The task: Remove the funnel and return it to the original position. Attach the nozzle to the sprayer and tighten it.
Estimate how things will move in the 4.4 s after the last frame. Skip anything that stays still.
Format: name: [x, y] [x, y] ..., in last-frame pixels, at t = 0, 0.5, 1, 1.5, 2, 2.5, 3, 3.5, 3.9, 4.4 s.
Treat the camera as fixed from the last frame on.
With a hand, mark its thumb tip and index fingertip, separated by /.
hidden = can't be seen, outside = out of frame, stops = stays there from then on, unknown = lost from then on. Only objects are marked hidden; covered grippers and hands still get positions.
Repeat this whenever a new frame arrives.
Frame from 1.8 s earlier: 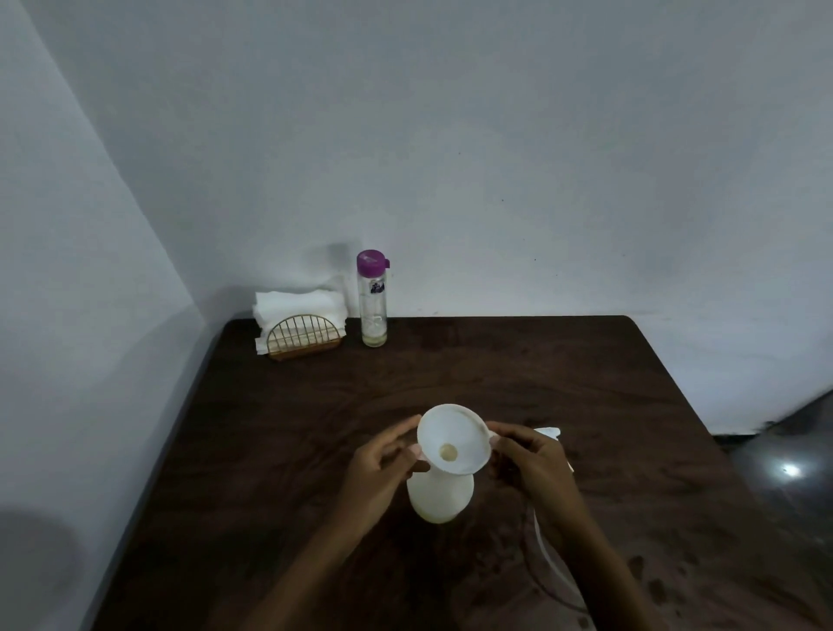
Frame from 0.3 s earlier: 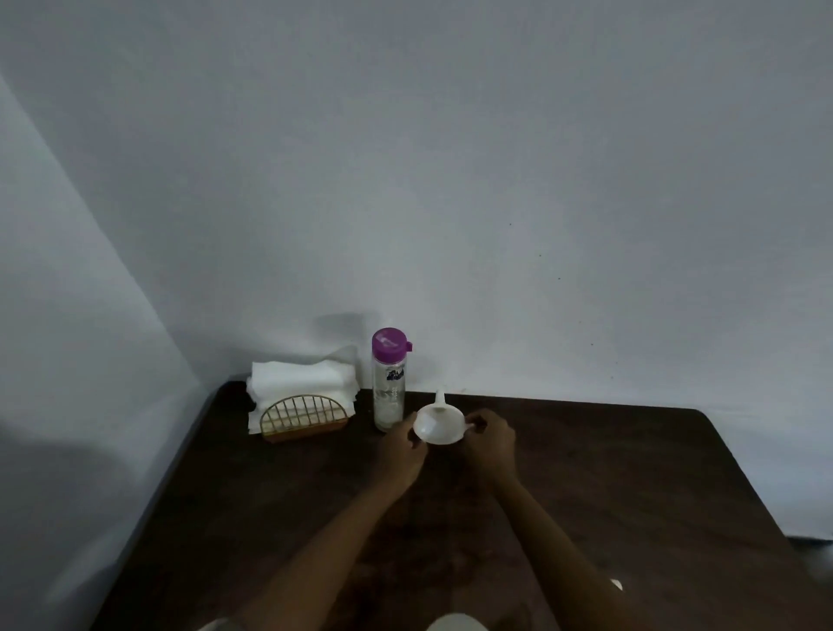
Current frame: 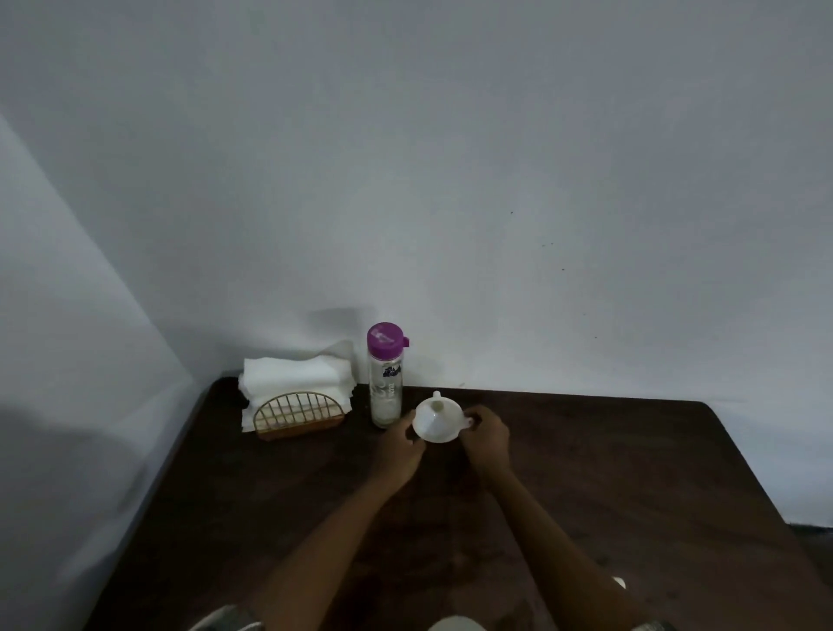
white trigger spray nozzle with tube: [620, 582] [620, 582] [594, 616] [602, 591] [673, 543] [786, 594] [792, 581] [694, 575] outside outside
left hand: [421, 441]/[418, 409] [415, 505]/[425, 482] [463, 621]/[480, 598] outside outside outside outside outside outside outside
right hand: [468, 436]/[461, 422] [539, 519]/[535, 504] [565, 597]/[579, 612] [587, 572]/[607, 597] [673, 522]/[672, 526] [745, 508]/[759, 518] [703, 527]/[714, 537] [633, 585]/[653, 553] outside outside

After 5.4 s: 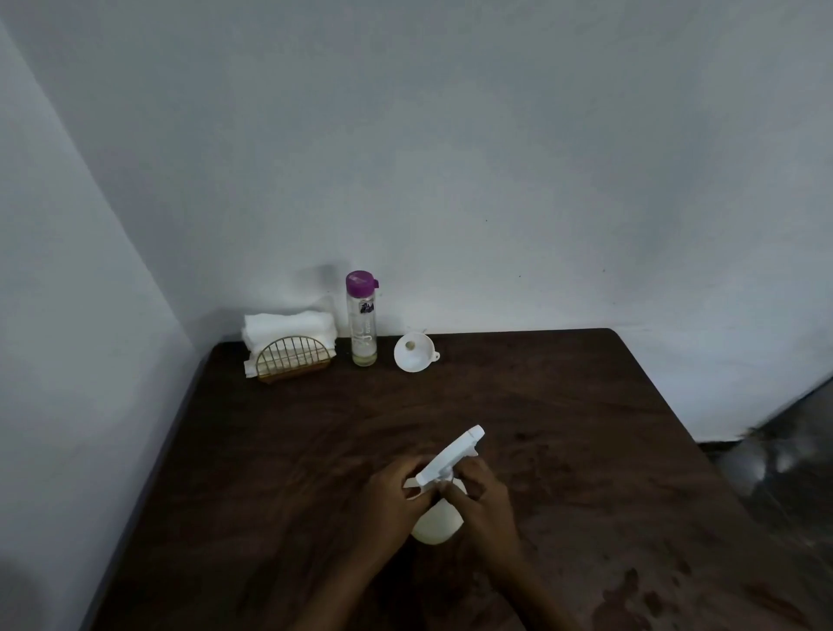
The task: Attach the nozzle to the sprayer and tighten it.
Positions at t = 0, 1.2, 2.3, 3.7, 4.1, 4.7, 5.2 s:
left hand: [447, 481]/[441, 465] [440, 468]/[438, 461] [435, 462]/[437, 452] [432, 458]/[431, 441] [434, 460]/[430, 443] stops

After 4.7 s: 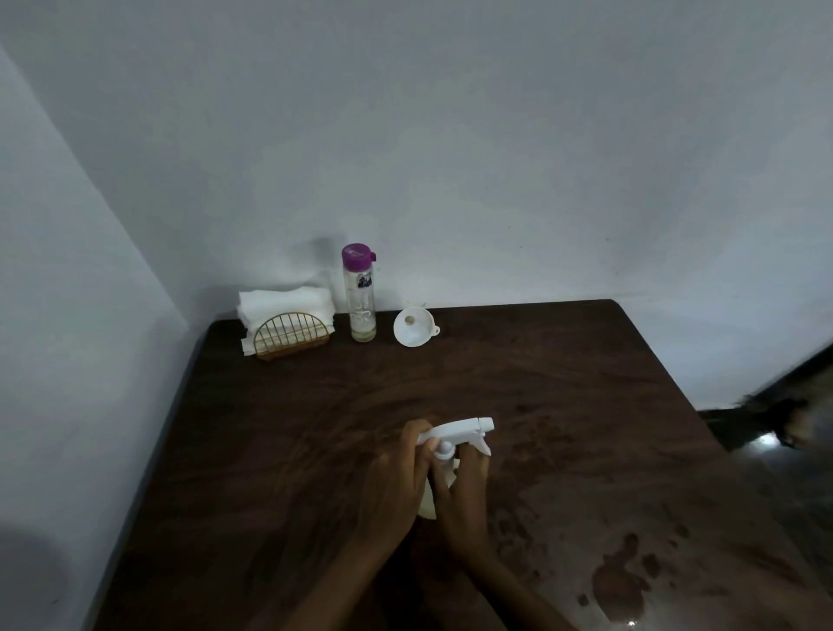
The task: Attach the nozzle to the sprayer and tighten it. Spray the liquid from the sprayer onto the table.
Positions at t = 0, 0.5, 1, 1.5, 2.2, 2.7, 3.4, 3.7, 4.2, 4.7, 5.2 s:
white trigger spray nozzle with tube: [458, 433] [457, 436] [458, 437] [458, 437] [458, 436] [472, 409] [473, 394] [475, 394] [494, 375] [509, 399] [495, 439]
translucent spray bottle body: [429, 498] [429, 498] [429, 498] [429, 498] [429, 498] [447, 502] [452, 520] [452, 523] [482, 498] [492, 512] [554, 552]
left hand: [433, 437]/[431, 422] [436, 442]/[433, 424] [436, 445]/[432, 429] [435, 443]/[431, 432] [443, 447]/[434, 441] [480, 502]/[456, 432] [482, 467]/[462, 432] [467, 456]/[464, 423] [477, 524]/[461, 438] [499, 542]/[472, 467] [359, 507]/[361, 487]
right hand: [433, 450]/[440, 435] [431, 447]/[435, 458] [439, 449]/[437, 457] [434, 453]/[440, 460] [439, 446]/[441, 463] [454, 457]/[448, 431] [438, 419]/[424, 427] [443, 410]/[441, 425] [469, 395]/[453, 425] [475, 411]/[474, 400] [476, 447]/[468, 440]

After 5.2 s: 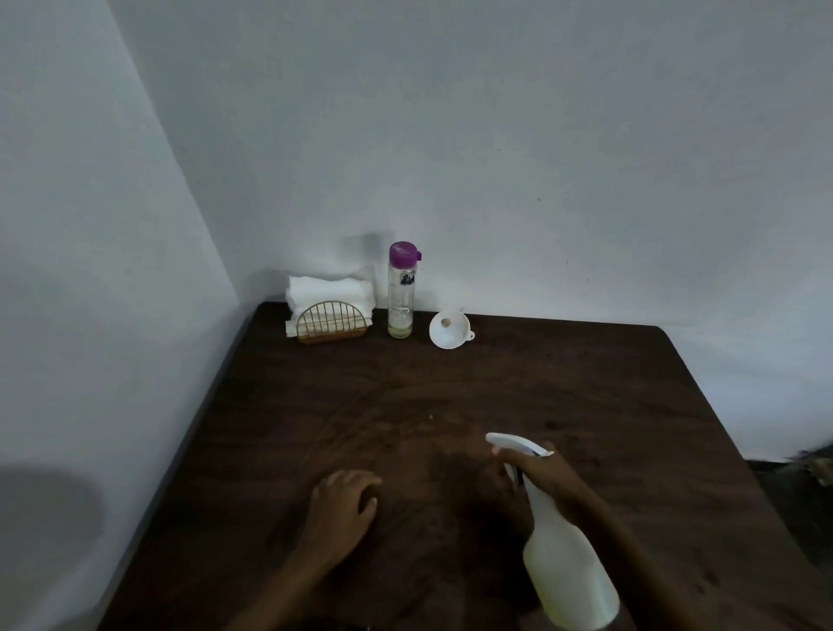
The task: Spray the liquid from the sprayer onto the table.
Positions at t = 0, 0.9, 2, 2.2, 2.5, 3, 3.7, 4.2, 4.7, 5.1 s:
white trigger spray nozzle with tube: [519, 448] [489, 479] [577, 438] [577, 454] [573, 490] [563, 521] [546, 495] [614, 398] [575, 309] [538, 275]
translucent spray bottle body: [569, 569] [581, 577] [603, 569] [610, 594] outside outside [622, 626] [600, 473] [559, 373] [531, 339]
left hand: [377, 493]/[381, 476] [356, 504]/[359, 469] [388, 497]/[394, 470] [393, 500]/[398, 473] [400, 507]/[405, 481] [402, 512]/[407, 484] [408, 508]/[413, 481] [457, 466]/[462, 444] [572, 378]/[556, 342] [533, 346]/[515, 312]
right hand: [499, 453]/[491, 445] [465, 514]/[477, 475] [552, 432]/[563, 434] [558, 451]/[552, 445] [540, 485]/[538, 486] [529, 523]/[527, 520] [518, 513]/[509, 491] [589, 417]/[584, 408] [557, 321]/[553, 319] [521, 295]/[522, 283]

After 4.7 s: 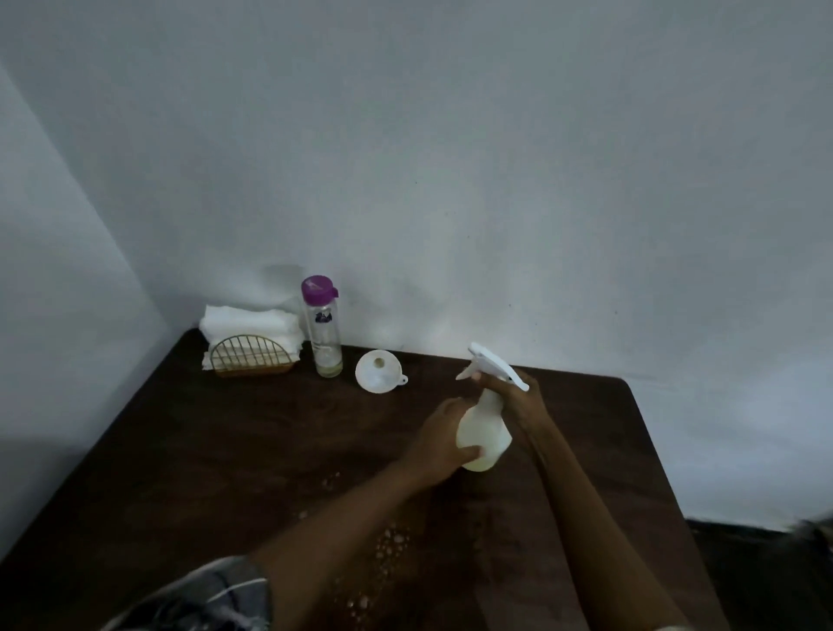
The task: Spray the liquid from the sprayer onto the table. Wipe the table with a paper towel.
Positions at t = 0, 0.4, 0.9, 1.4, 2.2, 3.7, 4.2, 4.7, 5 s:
white trigger spray nozzle with tube: [495, 366] [464, 321] [466, 312] stops
translucent spray bottle body: [483, 435] [465, 389] [463, 368] stops
left hand: [486, 447]/[477, 400] [462, 399]/[447, 358] [461, 375]/[446, 342] [434, 380]/[433, 365] [218, 359]/[223, 362] [194, 331]/[209, 322] [207, 320]/[214, 323] [205, 321]/[213, 324] [204, 322]/[212, 330]
right hand: [474, 378]/[474, 374] [445, 342]/[448, 328] [450, 333]/[449, 315] [470, 375]/[482, 363] [255, 382]/[248, 391] [242, 316]/[243, 319] [213, 328]/[220, 324] [229, 318]/[230, 320] [245, 303]/[239, 306]

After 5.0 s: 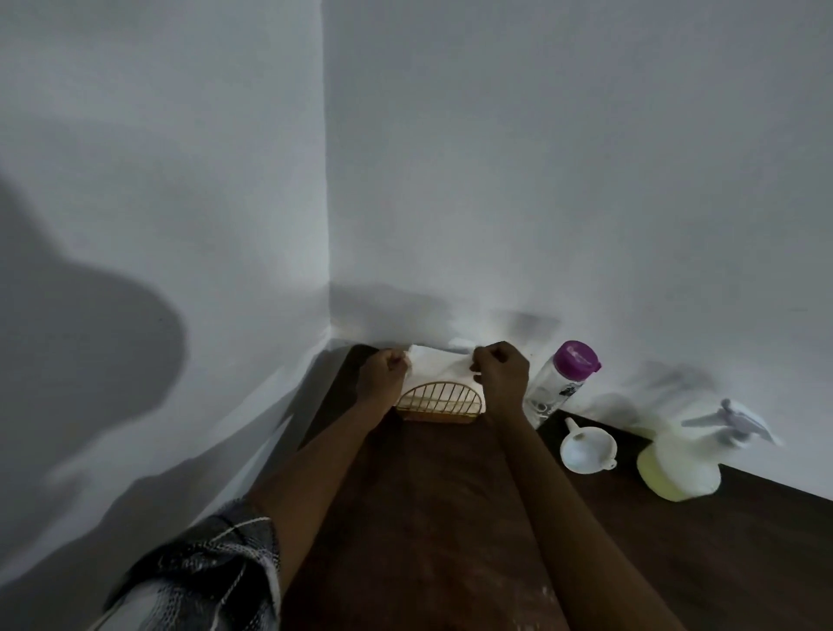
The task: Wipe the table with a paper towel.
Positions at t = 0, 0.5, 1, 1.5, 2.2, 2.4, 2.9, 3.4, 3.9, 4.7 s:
white paper towel sheet: [441, 368] [507, 345] [524, 350] [555, 475] outside outside outside outside outside outside
left hand: [406, 358]/[408, 366] [409, 371]/[406, 325] [498, 352]/[492, 352] [562, 407]/[545, 397] outside outside outside outside outside/[418, 594] [448, 628]/[429, 563]
right hand: [476, 354]/[474, 359] [531, 319]/[531, 320] [559, 314]/[555, 311] [583, 421]/[556, 419] outside outside outside outside outside outside

